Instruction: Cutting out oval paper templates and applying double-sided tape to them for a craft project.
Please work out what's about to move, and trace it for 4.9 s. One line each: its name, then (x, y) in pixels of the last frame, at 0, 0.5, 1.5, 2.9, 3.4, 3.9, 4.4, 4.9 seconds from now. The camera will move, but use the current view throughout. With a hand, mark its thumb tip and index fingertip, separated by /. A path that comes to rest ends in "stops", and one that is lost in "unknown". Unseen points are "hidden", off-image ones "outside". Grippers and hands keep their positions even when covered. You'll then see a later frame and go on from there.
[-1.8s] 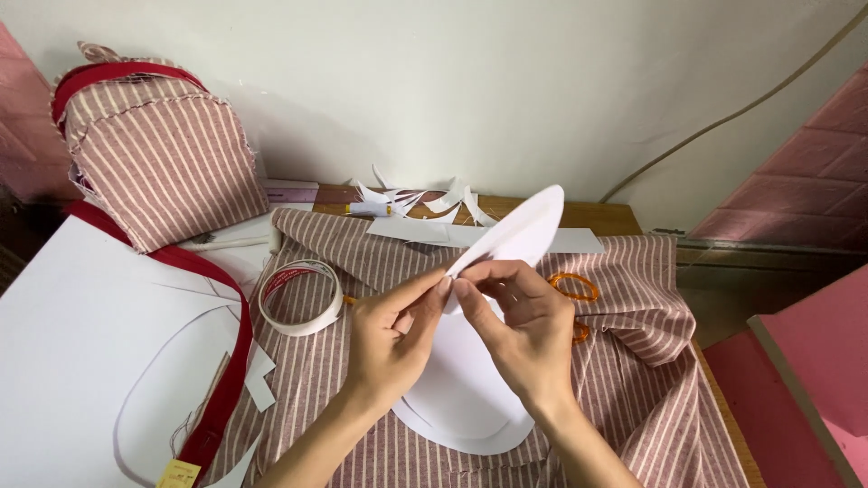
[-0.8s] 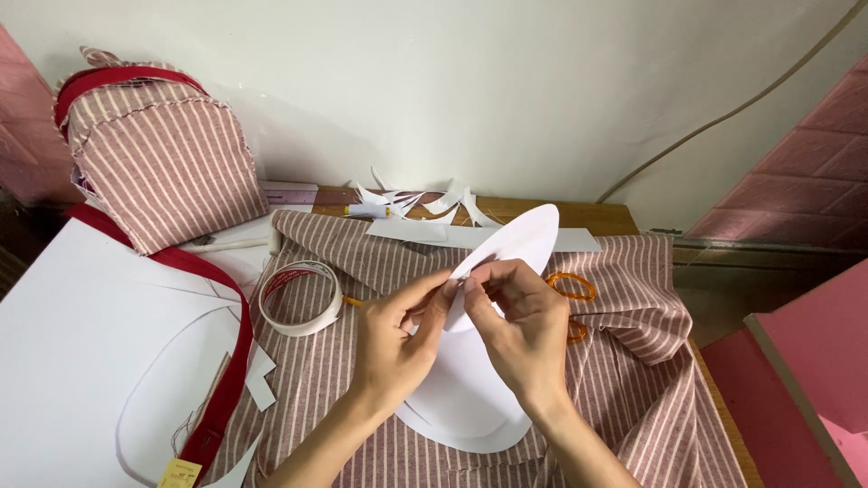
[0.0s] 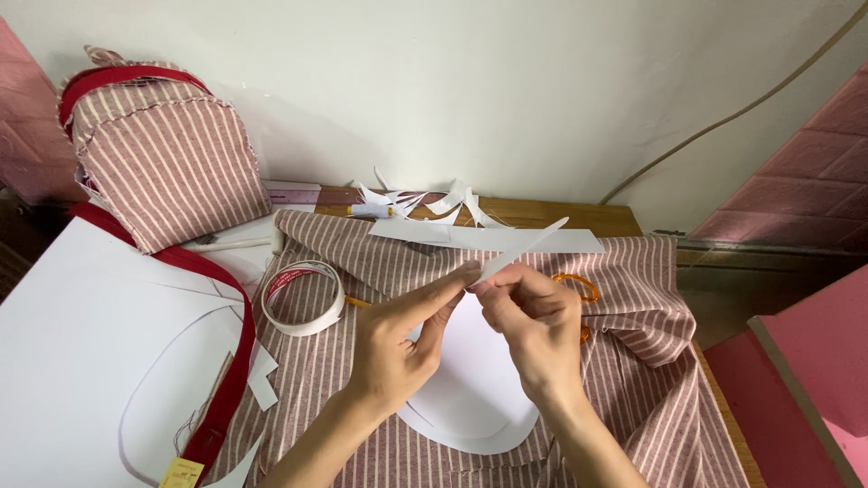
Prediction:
white paper oval with tape strips: (513, 252) (514, 262) (506, 269) (290, 204) (350, 225) (415, 198) (417, 181) (417, 187)
white tape backing strip: hidden hidden hidden hidden (373, 265) (422, 246) hidden hidden
left hand: (451, 298)/(469, 272) (446, 295)/(461, 267) (445, 295)/(453, 273) (193, 196)/(200, 185) (259, 214)/(275, 206) (379, 250)/(389, 242) (418, 265)/(412, 220) (417, 276)/(414, 229)
right hand: (484, 284)/(479, 297) (488, 282)/(472, 292) (478, 292)/(485, 310) (489, 173)/(483, 172) (446, 204)/(443, 209) (485, 221)/(500, 198) (428, 257)/(424, 252) (432, 261)/(426, 257)

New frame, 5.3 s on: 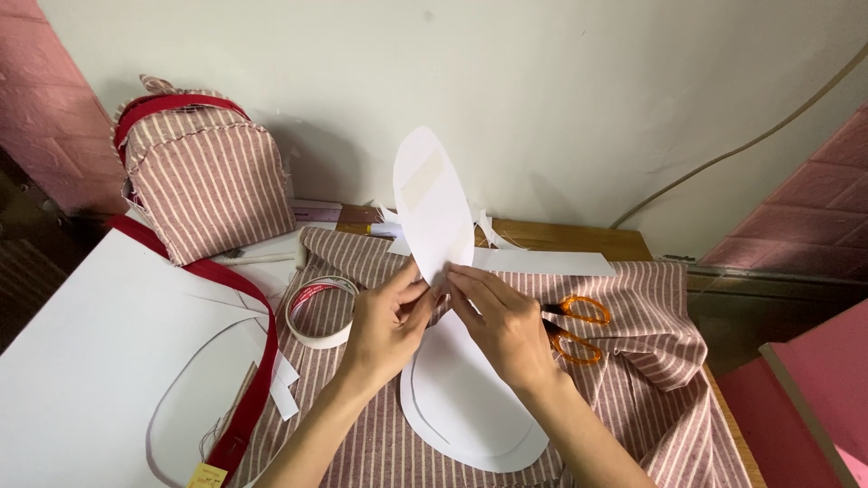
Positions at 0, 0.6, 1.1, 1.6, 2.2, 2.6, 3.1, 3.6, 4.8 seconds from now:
white paper oval with tape strips: (434, 207) (444, 215) (433, 211) (452, 220) (450, 212) (450, 216) (468, 224) (465, 224) (488, 233)
left hand: (435, 299)/(430, 253) (434, 300)/(440, 258) (430, 293)/(421, 242) (438, 304)/(440, 254) (431, 296)/(424, 246) (439, 303)/(436, 252) (436, 292)/(426, 248) (440, 297)/(435, 279) (447, 295)/(440, 284)
right hand: (453, 285)/(448, 281) (452, 291)/(447, 290) (447, 287)/(446, 279) (461, 293)/(456, 295) (446, 285)/(449, 284) (458, 287)/(456, 287) (451, 287)/(450, 283) (445, 292)/(448, 290) (452, 284)/(454, 300)

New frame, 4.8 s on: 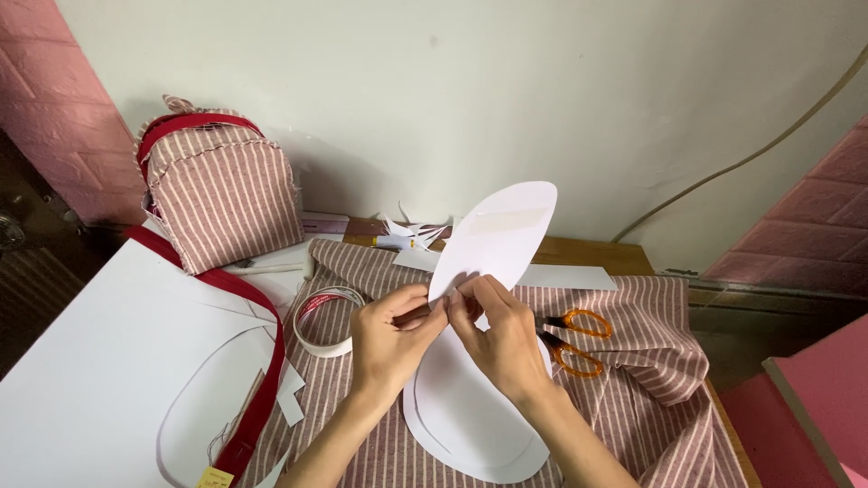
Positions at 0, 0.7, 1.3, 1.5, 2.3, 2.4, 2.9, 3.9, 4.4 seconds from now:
white paper oval with tape strips: (491, 245) (472, 228) (469, 227) (468, 231) (404, 199) (347, 182) (313, 184) (405, 217) (404, 218)
white tape backing strip: hidden hidden hidden hidden (493, 248) (543, 240) (489, 187) hidden hidden
left hand: (450, 305)/(443, 295) (449, 294)/(448, 282) (443, 295)/(439, 288) (439, 298)/(439, 290) (360, 256)/(357, 246) (319, 244)/(317, 237) (290, 241)/(292, 242) (354, 255)/(354, 248) (354, 255)/(355, 249)
right hand: (455, 295)/(457, 310) (460, 290)/(456, 304) (451, 297)/(454, 301) (450, 304)/(455, 303) (539, 265)/(536, 262) (562, 257)/(557, 254) (517, 199)/(511, 202) unknown

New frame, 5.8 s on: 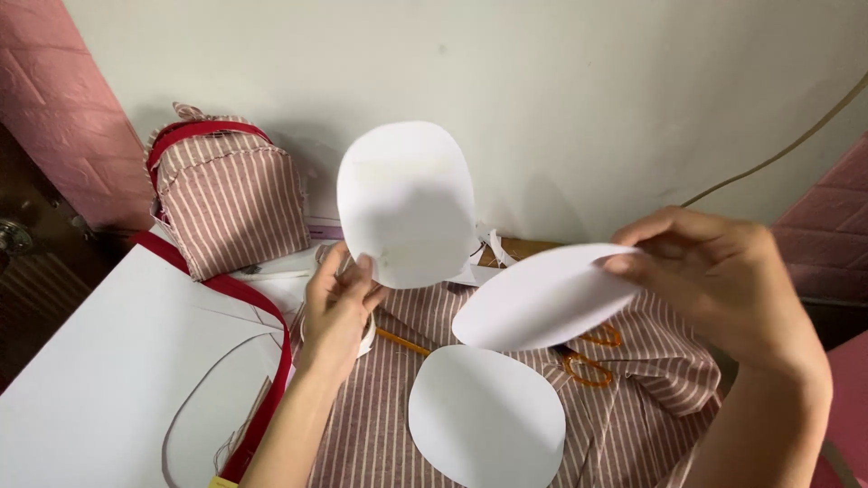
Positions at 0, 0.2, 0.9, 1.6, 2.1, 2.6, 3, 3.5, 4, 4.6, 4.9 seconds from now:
white paper oval with tape strips: (406, 205) (404, 205) (405, 205) (430, 218) (429, 250) (426, 263) (430, 264) (432, 272) (432, 277) (467, 398) (461, 393)
plain white paper oval: (545, 297) (527, 348) (547, 364) (507, 285) (498, 268) (499, 267) (500, 266) (499, 265) (500, 262) (456, 295) (481, 287)
left hand: (368, 272)/(356, 239) (366, 265)/(360, 238) (369, 270)/(362, 236) (382, 281)/(388, 248) (422, 298)/(420, 256) (426, 311)/(422, 259) (432, 302)/(429, 254) (434, 308)/(432, 257) (436, 319)/(428, 257) (393, 285)/(430, 274) (431, 302)/(443, 274)
right hand: (611, 268)/(618, 250) (559, 316)/(554, 316) (569, 359)/(563, 351) (562, 227)/(549, 225) (557, 228)/(549, 224) (556, 230)/(550, 227) (559, 229)/(550, 230) (557, 230)/(549, 231) (560, 229)/(549, 243) (509, 243)/(505, 267) (528, 240)/(511, 248)

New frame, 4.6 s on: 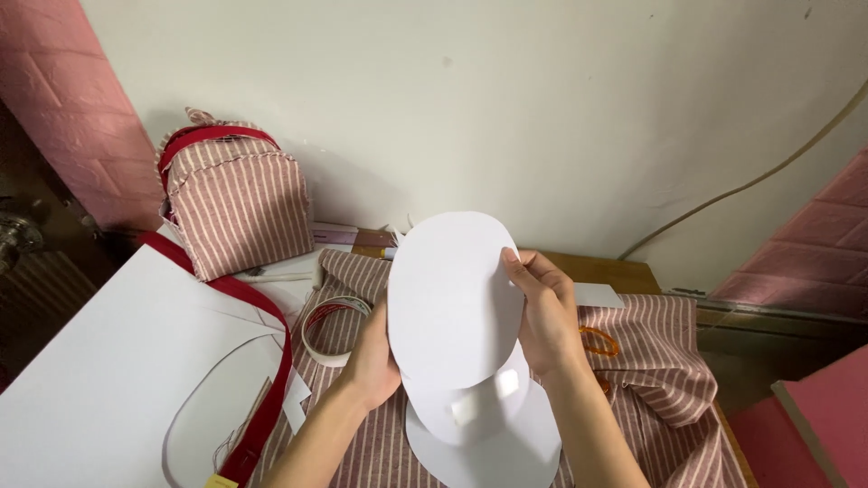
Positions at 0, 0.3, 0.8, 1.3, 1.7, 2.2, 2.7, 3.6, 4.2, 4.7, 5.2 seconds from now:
white paper oval with tape strips: (464, 403) (458, 397) (464, 380) (448, 359) (461, 345) (412, 298) (412, 337) (413, 337) (414, 339) hidden hidden
plain white paper oval: (456, 300) (480, 292) (552, 328) (510, 344) (525, 316) (475, 317) stops
left hand: (394, 289)/(430, 279) (431, 306)/(443, 279) (426, 329)/(439, 277) (414, 303)/(405, 291) (441, 330)/(429, 276) (416, 308)/(413, 260) (401, 290)/(419, 255) (406, 282)/(427, 242) (406, 282)/(427, 247) (408, 282)/(428, 248) (407, 271)/(430, 242)
right hand: (509, 250)/(505, 274) (527, 248)/(510, 256) (546, 272)/(529, 282) (492, 295)/(485, 311) (508, 282)/(501, 290) (518, 259)/(513, 268) (513, 261)/(508, 270) stops

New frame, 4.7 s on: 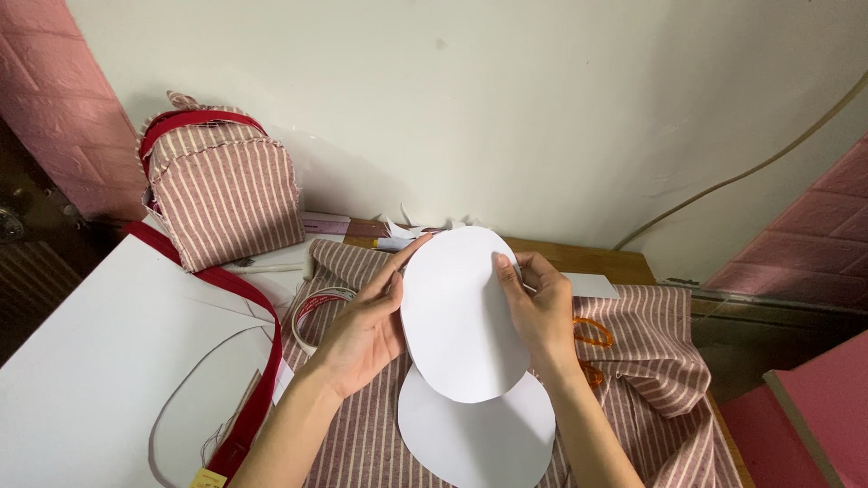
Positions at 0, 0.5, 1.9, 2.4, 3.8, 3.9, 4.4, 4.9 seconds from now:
plain white paper oval: (465, 313) (466, 312) (458, 303) (424, 246) (441, 281) (445, 280) (435, 273) (446, 238)
left hand: (400, 274)/(421, 238) (399, 262)/(423, 232) (413, 285)/(413, 229) (362, 259)/(342, 204) (372, 258)/(392, 261) (391, 270)/(400, 264) (406, 289)/(420, 280) (401, 277)/(383, 238)
right hand: (504, 258)/(500, 264) (505, 257)/(500, 260) (493, 262)/(495, 259) (489, 272)/(490, 269) (527, 252)/(516, 248) (525, 247)/(518, 241) (507, 269)/(515, 243) (514, 264)/(530, 226)

